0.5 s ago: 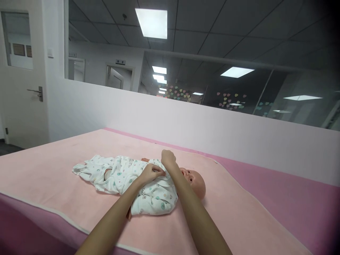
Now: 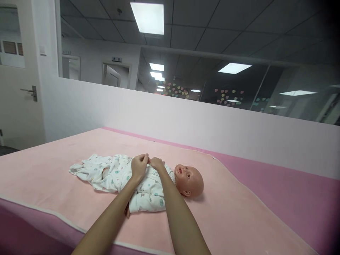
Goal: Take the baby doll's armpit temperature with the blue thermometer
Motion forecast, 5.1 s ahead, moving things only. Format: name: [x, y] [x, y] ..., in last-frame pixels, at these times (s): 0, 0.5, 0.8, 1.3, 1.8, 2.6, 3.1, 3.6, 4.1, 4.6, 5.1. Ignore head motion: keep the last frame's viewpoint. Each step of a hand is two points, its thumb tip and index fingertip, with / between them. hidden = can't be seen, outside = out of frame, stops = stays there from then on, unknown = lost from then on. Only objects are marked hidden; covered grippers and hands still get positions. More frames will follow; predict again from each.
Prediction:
left hand: [147, 155]/[150, 163] [153, 159]/[154, 161] [152, 161]/[149, 163] stops
right hand: [148, 159]/[152, 162] [151, 160]/[150, 163] [149, 162]/[149, 165] [194, 154]/[192, 153] [196, 166]/[191, 173] [192, 171]/[186, 169] [192, 170]/[186, 171] [193, 170]/[187, 168] [193, 170]/[188, 167] [194, 173]/[187, 170] [194, 173]/[187, 170]

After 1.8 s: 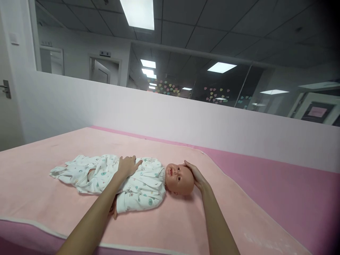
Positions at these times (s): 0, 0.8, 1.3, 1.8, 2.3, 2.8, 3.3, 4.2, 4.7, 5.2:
left hand: [142, 160]/[136, 164] [142, 160]/[135, 162] [141, 160]/[135, 162] [141, 160]/[135, 162] [141, 160]/[136, 162] [141, 160]/[135, 162] [142, 160]/[136, 162] [141, 161]/[136, 161] [143, 160]/[142, 150] [148, 159]/[148, 166]
right hand: [185, 161]/[180, 167] [180, 165]/[175, 165] [181, 165]/[175, 166] [182, 164]/[176, 163] [182, 165]/[177, 162] [182, 167]/[176, 165] [183, 167]/[176, 165] [182, 165]/[177, 164] [189, 163]/[184, 165] [176, 160]/[173, 164]

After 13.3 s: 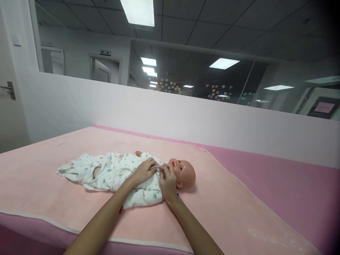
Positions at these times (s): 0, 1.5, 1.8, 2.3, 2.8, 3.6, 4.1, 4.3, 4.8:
left hand: [157, 167]/[159, 170] [148, 160]/[148, 159] [148, 167]/[150, 164] [145, 167]/[148, 165] [144, 169]/[147, 165] [147, 166]/[147, 164] [147, 170]/[146, 160] [146, 170]/[146, 156] [146, 170]/[147, 155]
right hand: [163, 170]/[158, 169] [162, 170]/[157, 165] [163, 169]/[159, 163] [161, 170]/[157, 163] [151, 173]/[145, 170] [149, 169]/[145, 168] [149, 169]/[144, 166] stops

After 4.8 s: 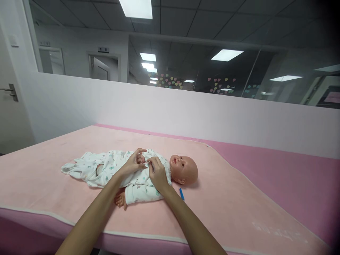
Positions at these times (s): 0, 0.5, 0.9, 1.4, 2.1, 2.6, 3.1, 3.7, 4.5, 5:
left hand: [148, 167]/[148, 152] [147, 166]/[150, 152] [147, 163]/[149, 153] [146, 158]/[146, 153] [136, 162]/[139, 162] [135, 166]/[139, 162] stops
right hand: [152, 163]/[146, 162] [149, 169]/[145, 163] [149, 168]/[144, 162] [150, 165]/[145, 161] [137, 166]/[136, 164] [136, 167]/[135, 167] [137, 164]/[136, 165] [139, 162]/[137, 164] stops

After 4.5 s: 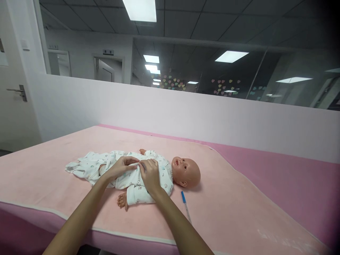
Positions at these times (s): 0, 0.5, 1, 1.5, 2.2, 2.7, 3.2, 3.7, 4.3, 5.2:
left hand: [138, 167]/[141, 161] [138, 167]/[141, 162] [138, 167]/[140, 161] [138, 165]/[139, 159] [137, 166]/[140, 160] [139, 163]/[142, 164] [138, 166]/[142, 164] [138, 166]/[141, 165] [137, 164]/[139, 166] [133, 157]/[129, 160]
right hand: [141, 163]/[138, 165] [142, 164]/[139, 166] [143, 165]/[140, 167] [140, 167]/[138, 163] [143, 165]/[139, 165] [145, 164]/[140, 165] [144, 164]/[140, 165] [144, 164]/[140, 164] [139, 167]/[138, 162] [169, 180]/[169, 179]

